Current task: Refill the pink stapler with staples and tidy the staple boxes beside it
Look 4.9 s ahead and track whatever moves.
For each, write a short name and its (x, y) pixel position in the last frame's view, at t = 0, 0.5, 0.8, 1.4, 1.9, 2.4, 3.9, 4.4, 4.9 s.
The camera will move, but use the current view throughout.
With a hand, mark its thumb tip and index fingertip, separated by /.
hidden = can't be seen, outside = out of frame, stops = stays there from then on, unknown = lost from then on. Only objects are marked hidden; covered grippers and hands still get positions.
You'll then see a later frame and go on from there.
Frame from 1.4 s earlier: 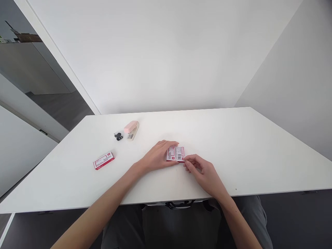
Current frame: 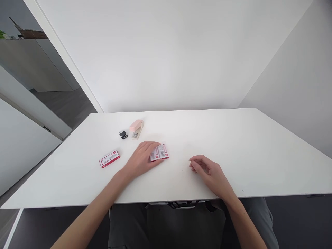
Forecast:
pink stapler: (136, 128) (136, 128) (136, 128) (136, 128) (145, 126) (182, 143) (192, 151) (195, 152) (195, 152)
red and white staple box: (163, 151) (128, 147) (126, 146) hidden hidden (130, 141) stops
red and white staple box: (155, 154) (122, 156) (124, 157) (123, 148) stops
left hand: (162, 159)/(161, 146) (130, 152)/(124, 143) (131, 149)/(125, 137) (140, 132)/(136, 124) (141, 131)/(139, 126) (174, 145)/(178, 139) (189, 157)/(184, 145) (191, 162)/(189, 149) (191, 162)/(189, 155)
right hand: (193, 161)/(190, 163) (193, 162)/(190, 164) (194, 162)/(190, 164) (194, 162)/(190, 164) (193, 161)/(190, 163) (201, 154)/(205, 146) (194, 152)/(195, 151) (197, 151)/(194, 149) (197, 152)/(194, 149)

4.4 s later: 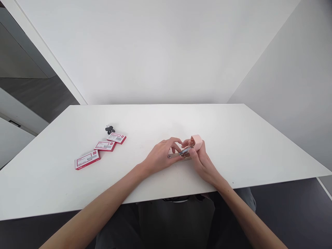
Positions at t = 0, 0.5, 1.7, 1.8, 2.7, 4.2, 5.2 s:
pink stapler: (189, 149) (189, 149) (184, 154) stops
red and white staple box: (117, 138) (117, 138) (117, 138) (116, 139) (128, 136) (121, 140) (121, 140)
red and white staple box: (105, 145) (105, 145) (105, 145) (105, 145) (105, 145) (81, 133) (106, 149)
left hand: (185, 159)/(182, 146) (185, 159)/(182, 152) (128, 140)/(120, 134) (123, 142)/(111, 136) (130, 141)/(120, 136) (94, 136)/(93, 128) (97, 159)/(85, 153)
right hand: (191, 147)/(187, 145) (191, 149)/(188, 146) (198, 147)/(192, 142) stops

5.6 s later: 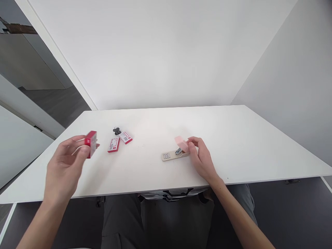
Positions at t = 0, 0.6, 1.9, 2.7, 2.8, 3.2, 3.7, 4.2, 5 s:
red and white staple box: (91, 144) (153, 164) (168, 162) (157, 161) (156, 160) (150, 157) (152, 155) (164, 165) (160, 172)
left hand: (96, 147)/(90, 139) (155, 169)/(149, 154) (157, 167)/(160, 159) (152, 165)/(162, 160) (152, 164)/(161, 162) (151, 162)/(155, 161) (149, 161)/(153, 150) (144, 164)/(153, 160) (155, 181)/(156, 174)
right hand: (192, 144)/(188, 140) (180, 171)/(174, 166) (181, 166)/(176, 167) (172, 163)/(163, 163) (169, 160)/(160, 160) (160, 157)/(148, 158) (162, 158)/(153, 158) (176, 168)/(174, 167) (170, 171)/(166, 159)

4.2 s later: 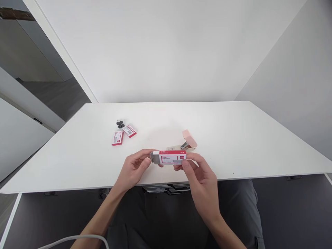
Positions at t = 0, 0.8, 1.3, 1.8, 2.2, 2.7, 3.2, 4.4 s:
red and white staple box: (172, 158) (167, 165) (121, 152) (116, 150) stops
strip of metal staples: (158, 158) (158, 158) (158, 158) (158, 158) (156, 154) (164, 147) (177, 145) (178, 147)
left hand: (151, 156)/(159, 153) (162, 173)/(162, 167) (116, 152)/(112, 147) (152, 160)/(150, 154) (158, 155)/(156, 156) (165, 148)/(165, 148) (177, 146)/(178, 145) (183, 148)/(183, 146)
right hand: (185, 161)/(182, 159) (178, 164)/(173, 152) (221, 155)/(221, 148) (214, 142)/(211, 141) (214, 143)/(211, 142) stops

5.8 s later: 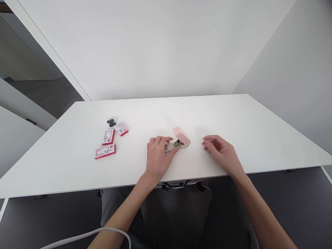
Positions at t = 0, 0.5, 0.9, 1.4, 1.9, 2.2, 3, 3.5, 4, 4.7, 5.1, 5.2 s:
pink stapler: (179, 141) (177, 140) (175, 141) (172, 144) (175, 144) (175, 144) (187, 135) (185, 127) (182, 121) (179, 122) stops
red and white staple box: (105, 151) (105, 151) (105, 151) (105, 151) (105, 151) (105, 151) (99, 151) (124, 145) (168, 122) (172, 123) stops
left hand: (176, 148)/(174, 142) (175, 146)/(175, 144) (169, 146)/(169, 145) (166, 148)/(165, 143) (160, 155)/(175, 139) (160, 156)/(174, 140) (111, 152)/(90, 142) (131, 152)/(117, 137) (166, 135)/(170, 115) (145, 128)/(143, 117) (120, 137)/(120, 124) (124, 137)/(124, 123)
right hand: (205, 142)/(203, 141) (183, 143)/(180, 131) (182, 145)/(176, 136) (180, 148)/(173, 139) (179, 148)/(172, 138) (179, 148)/(172, 139) (183, 144)/(190, 127) (183, 135)/(187, 123) (177, 123)/(183, 115) (182, 117)/(182, 118) stops

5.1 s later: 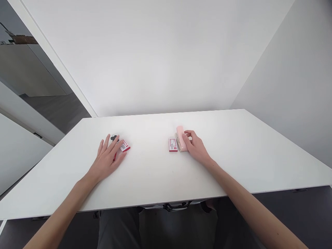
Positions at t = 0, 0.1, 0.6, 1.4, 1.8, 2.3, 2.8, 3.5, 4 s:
red and white staple box: (124, 146) (127, 147) (150, 139) (175, 141) stops
red and white staple box: (115, 156) hidden hidden hidden (164, 144) (163, 144) (162, 145) (174, 139) (174, 139)
left hand: (125, 154)/(125, 140) (129, 154)/(130, 140) (153, 144)/(153, 133) (178, 148)/(176, 133) (174, 145)/(170, 131) (169, 140)/(169, 132) (167, 149)/(164, 134) (174, 147)/(169, 133) (167, 139)/(165, 131)

